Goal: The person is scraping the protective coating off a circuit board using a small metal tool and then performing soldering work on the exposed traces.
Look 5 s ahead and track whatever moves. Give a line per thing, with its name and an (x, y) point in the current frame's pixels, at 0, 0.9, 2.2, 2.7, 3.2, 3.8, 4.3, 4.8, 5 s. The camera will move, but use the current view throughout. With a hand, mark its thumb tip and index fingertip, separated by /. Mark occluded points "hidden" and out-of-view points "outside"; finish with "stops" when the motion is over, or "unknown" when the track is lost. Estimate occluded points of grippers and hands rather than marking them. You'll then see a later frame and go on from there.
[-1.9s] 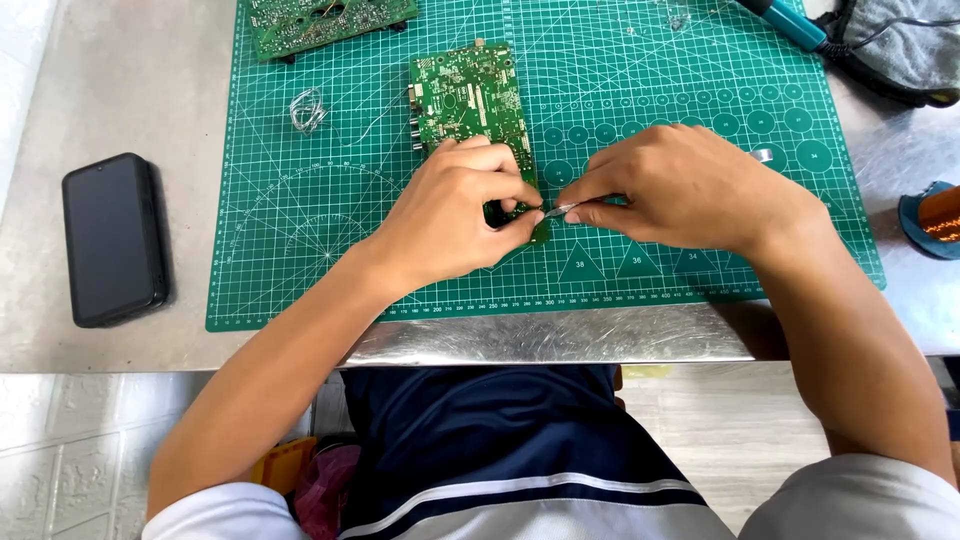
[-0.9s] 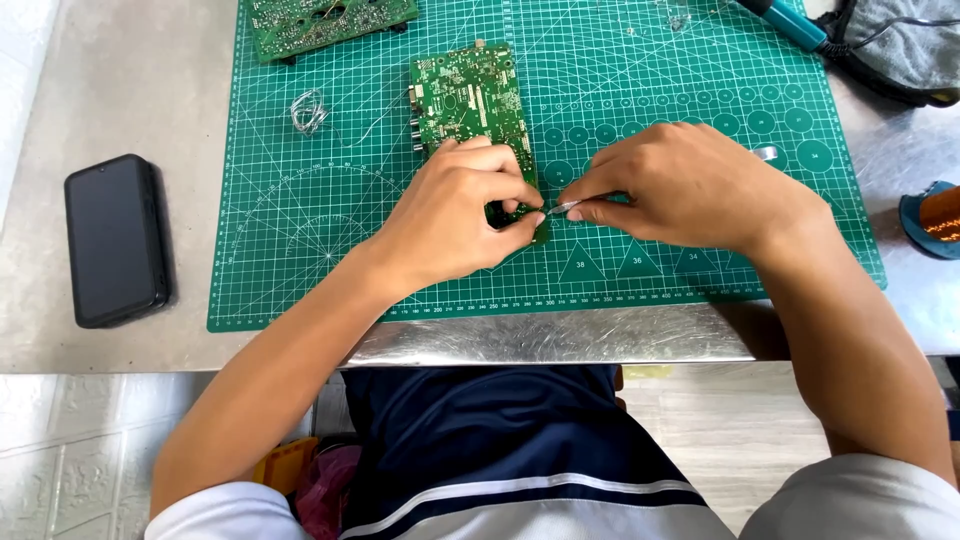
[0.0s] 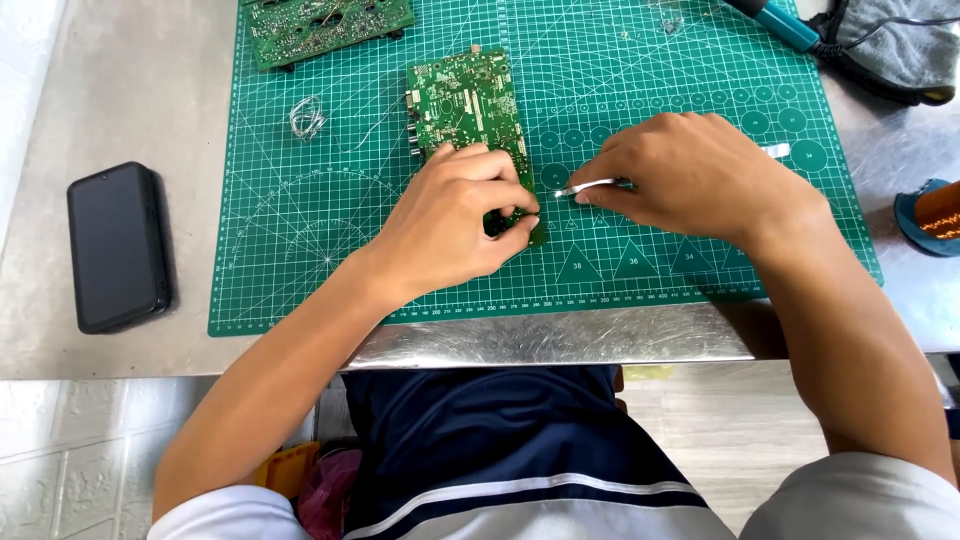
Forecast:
left hand: (536, 224)/(534, 220) (538, 220)/(534, 220) (534, 211)/(535, 222) (537, 221)/(533, 219) (542, 219)/(536, 217) (543, 207)/(538, 214) (536, 205)/(533, 196) (532, 206)/(538, 200) (530, 208)/(538, 204)

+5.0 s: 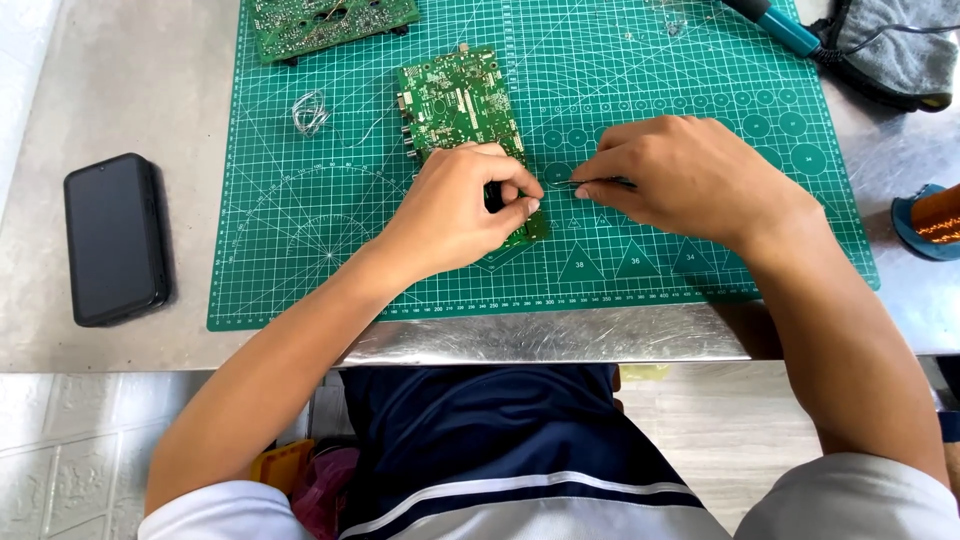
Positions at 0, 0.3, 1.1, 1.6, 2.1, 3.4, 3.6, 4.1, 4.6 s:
slim metal scraping knife: (660, 180) (657, 180) (656, 181) (650, 173) (641, 163) (630, 163) stops
right hand: (587, 193)/(575, 180) (586, 194)/(576, 180) (587, 194)/(578, 184) (572, 205)/(567, 210) (556, 200)/(575, 205) (550, 209)/(566, 216) (548, 209)/(569, 218) (548, 208)/(560, 215) (548, 211)/(560, 219)

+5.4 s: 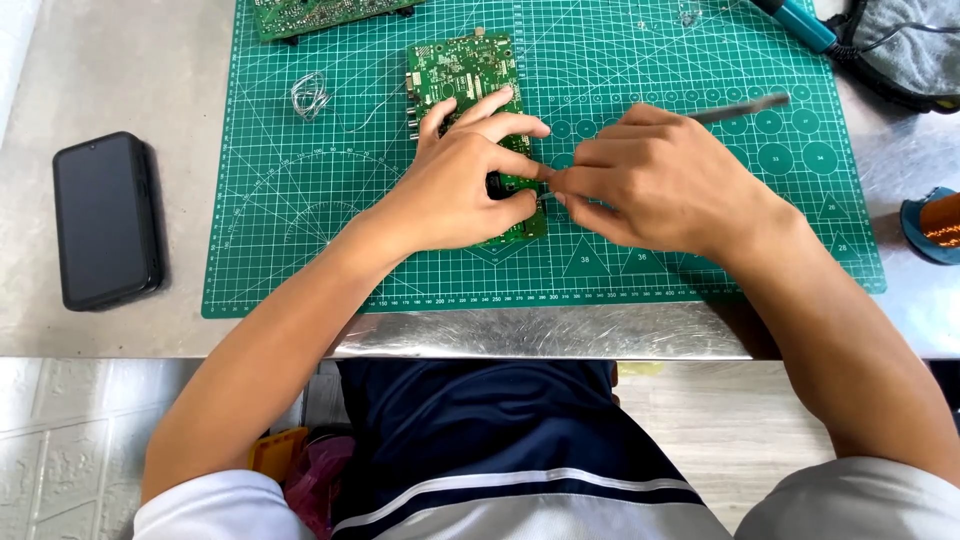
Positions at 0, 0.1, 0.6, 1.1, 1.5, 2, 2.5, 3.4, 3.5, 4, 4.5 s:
green circuit board with ports: (474, 129) (473, 129) (474, 130) (473, 130) (474, 129) (472, 130) (475, 130) (481, 130) (482, 130) (468, 113) (481, 95)
slim metal scraping knife: (682, 123) (682, 162) (667, 103) (657, 92) (661, 164) (627, 172) (637, 170) (664, 173) (667, 174) stops
left hand: (534, 200)/(551, 196) (533, 201)/(551, 193) (529, 208)/(542, 209) (531, 214)/(544, 207) (537, 210)/(551, 196) (543, 211)/(547, 207) (532, 209)/(549, 201) (540, 214)/(545, 206) (542, 215)/(544, 208) (522, 185)/(532, 168) (537, 162)/(544, 141)
right hand: (558, 198)/(557, 184) (561, 206)/(567, 192) (576, 189)/(553, 189) (585, 183)/(544, 184) (562, 219)/(560, 213) (547, 215)/(543, 213) (550, 210)/(548, 211) (573, 189)/(568, 173) (573, 186)/(565, 174) (542, 197)/(531, 194) (542, 174)/(542, 162)

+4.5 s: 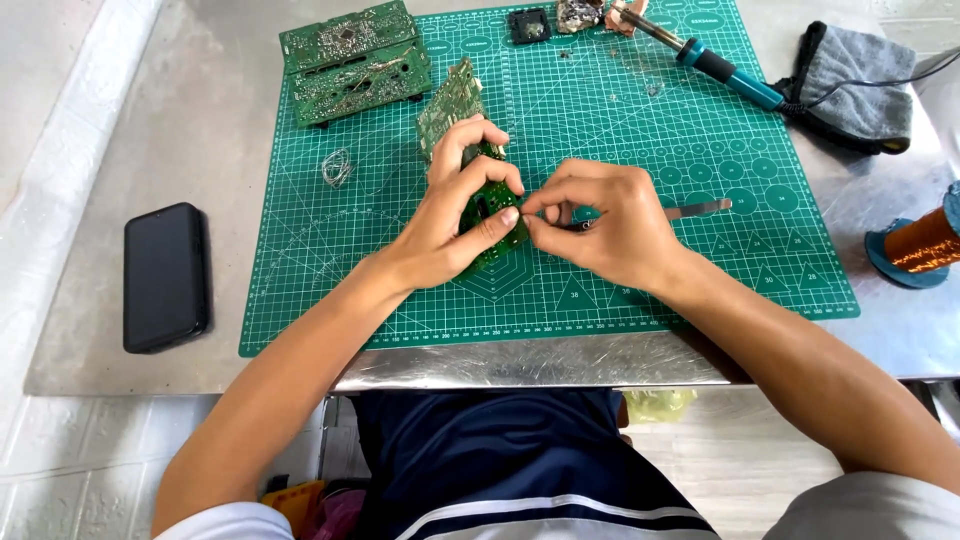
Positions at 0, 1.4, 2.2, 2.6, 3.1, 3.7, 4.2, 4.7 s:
left hand: (519, 212)/(523, 195) (512, 226)/(512, 201) (505, 210)/(511, 196) (498, 202)/(508, 191) (497, 202)/(507, 193) (498, 210)/(506, 190) stops

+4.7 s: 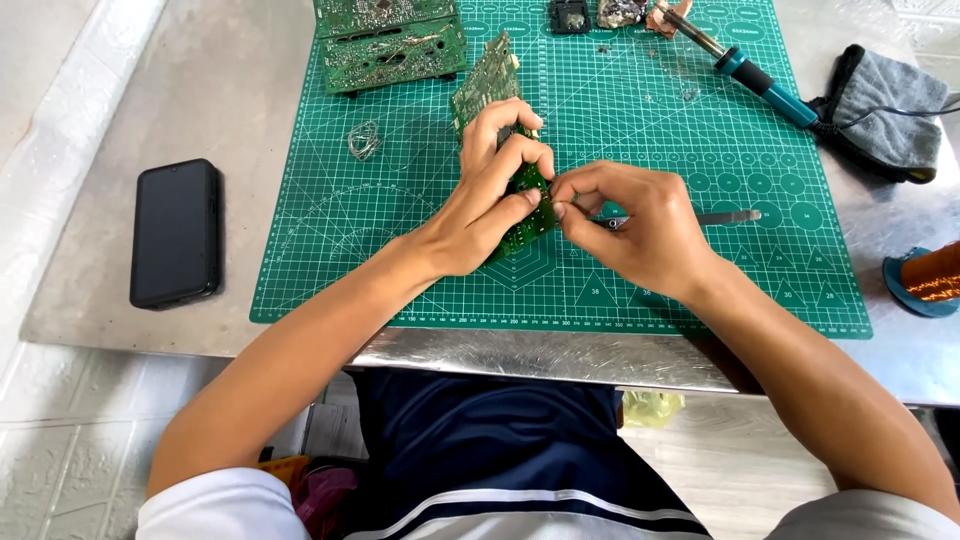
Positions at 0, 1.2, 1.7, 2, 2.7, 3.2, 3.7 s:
green circuit board with ports: (504, 144) (496, 143) (487, 144) (492, 145) (494, 161) (493, 172) (492, 174)
left hand: (534, 196)/(548, 179) (533, 195)/(544, 179) (525, 195)/(536, 178) (524, 193)/(549, 169) (532, 209)/(550, 191) (537, 212)/(553, 188) (542, 217)/(554, 193)
right hand: (563, 212)/(558, 205) (555, 204)/(552, 203) (544, 208)/(544, 202) (543, 204)/(544, 201) (551, 215)/(552, 211) (562, 215)/(564, 217) (561, 214)/(565, 221)

